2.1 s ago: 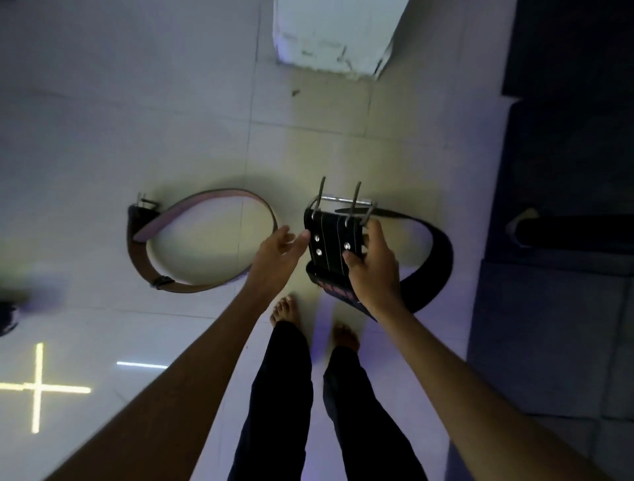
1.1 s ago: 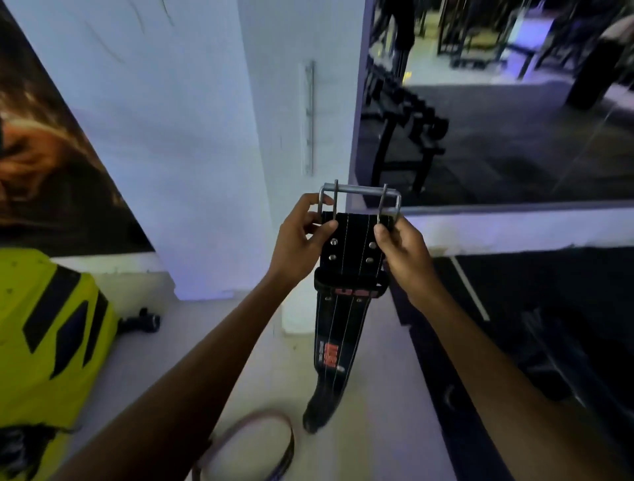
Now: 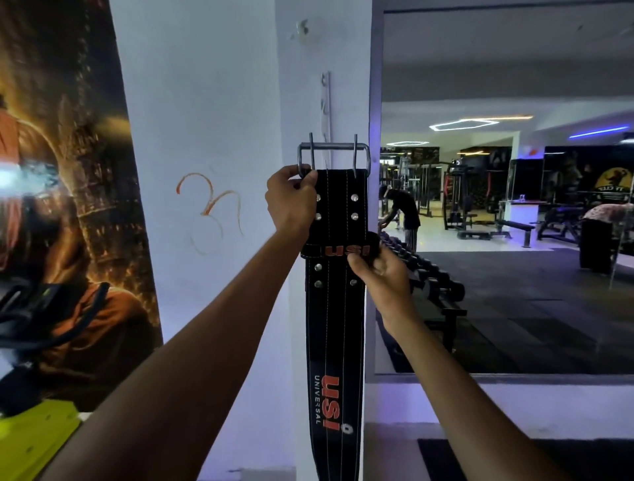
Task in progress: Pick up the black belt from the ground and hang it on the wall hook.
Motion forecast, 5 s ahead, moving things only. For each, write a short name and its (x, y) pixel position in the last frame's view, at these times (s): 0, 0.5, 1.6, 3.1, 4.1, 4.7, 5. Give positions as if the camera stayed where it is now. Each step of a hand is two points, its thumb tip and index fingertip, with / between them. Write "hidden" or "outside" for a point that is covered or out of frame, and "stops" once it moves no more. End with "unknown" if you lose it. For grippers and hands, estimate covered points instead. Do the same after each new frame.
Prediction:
black USI weightlifting belt: (335, 347) (334, 347) (339, 331) (355, 332) (360, 345) (354, 304) (339, 278)
left hand: (311, 173)/(309, 170) (314, 178)/(312, 174) (308, 174)/(308, 172) (339, 273)/(342, 262) (343, 198)/(336, 179) (331, 185)/(327, 182) (321, 176)/(314, 173)
right hand: (350, 258)/(354, 249) (335, 371)/(344, 376) (373, 233)/(379, 220) (376, 168)/(376, 170) (378, 192)/(388, 189) (356, 189)/(359, 180) (341, 179)/(345, 171)

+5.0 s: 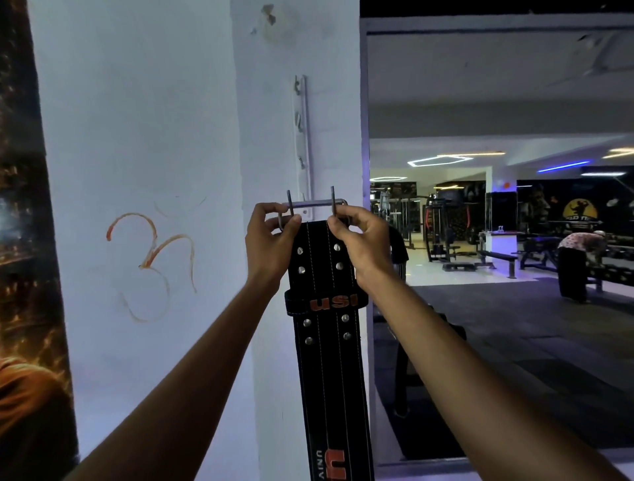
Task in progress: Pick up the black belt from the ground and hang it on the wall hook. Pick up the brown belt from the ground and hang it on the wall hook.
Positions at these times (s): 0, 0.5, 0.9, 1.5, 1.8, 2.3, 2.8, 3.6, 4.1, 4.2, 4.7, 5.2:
black USI weightlifting belt: (333, 387) (317, 333) (319, 342) (308, 353) stops
left hand: (298, 218)/(286, 212) (291, 199)/(279, 193) (292, 211)/(291, 215) (286, 256)/(266, 240) (254, 368)/(237, 343) outside unknown
right hand: (330, 221)/(334, 208) (317, 204)/(332, 194) (317, 215)/(326, 211) (328, 242)/(333, 230) (307, 369)/(307, 351) outside unknown

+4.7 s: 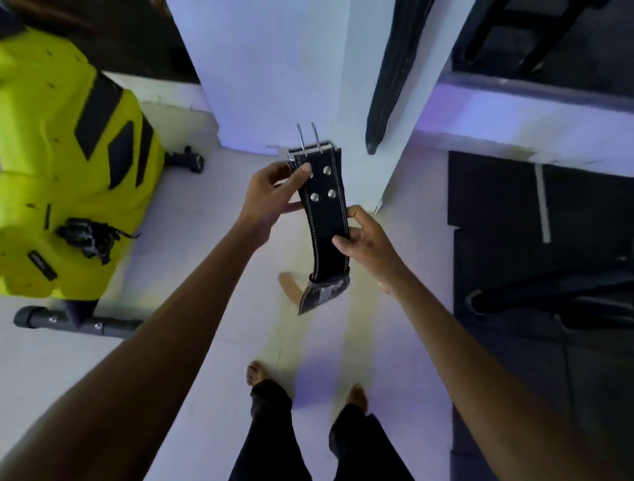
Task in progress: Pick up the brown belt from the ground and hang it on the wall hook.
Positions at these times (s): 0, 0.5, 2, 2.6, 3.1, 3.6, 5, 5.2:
brown and black Rishi Fitness belt: (330, 253) (408, 200) outside outside outside outside outside outside
left hand: (308, 169)/(308, 172) outside unknown
right hand: (335, 243)/(335, 226) (473, 23)/(463, 26) outside outside unknown

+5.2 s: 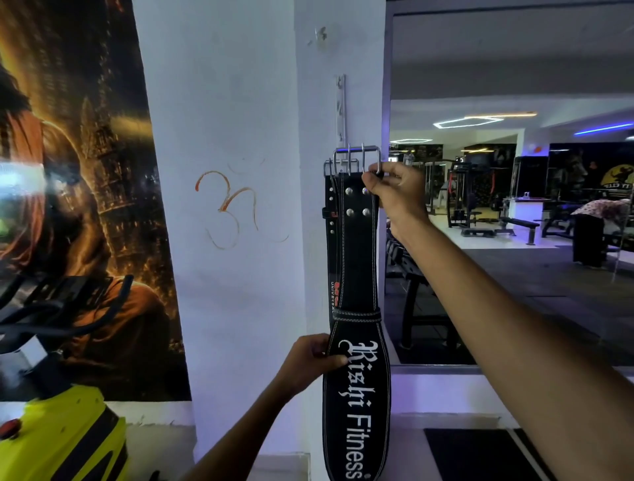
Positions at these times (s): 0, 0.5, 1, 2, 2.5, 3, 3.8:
brown and black Rishi Fitness belt: (357, 332) (340, 349) (341, 348) (365, 311) (341, 243) (340, 205) (343, 210)
left hand: (347, 357)/(345, 348) (324, 202)/(324, 184) (330, 219)/(329, 202) (352, 198)/(345, 184) (332, 154)/(334, 148) (336, 112)/(335, 115) (333, 118)/(330, 125)
right hand: (365, 181)/(370, 174) (344, 213)/(359, 207) (344, 212)/(352, 201) (366, 189)/(364, 186) (343, 142)/(343, 141) (344, 107)/(343, 107) (341, 115)/(347, 107)

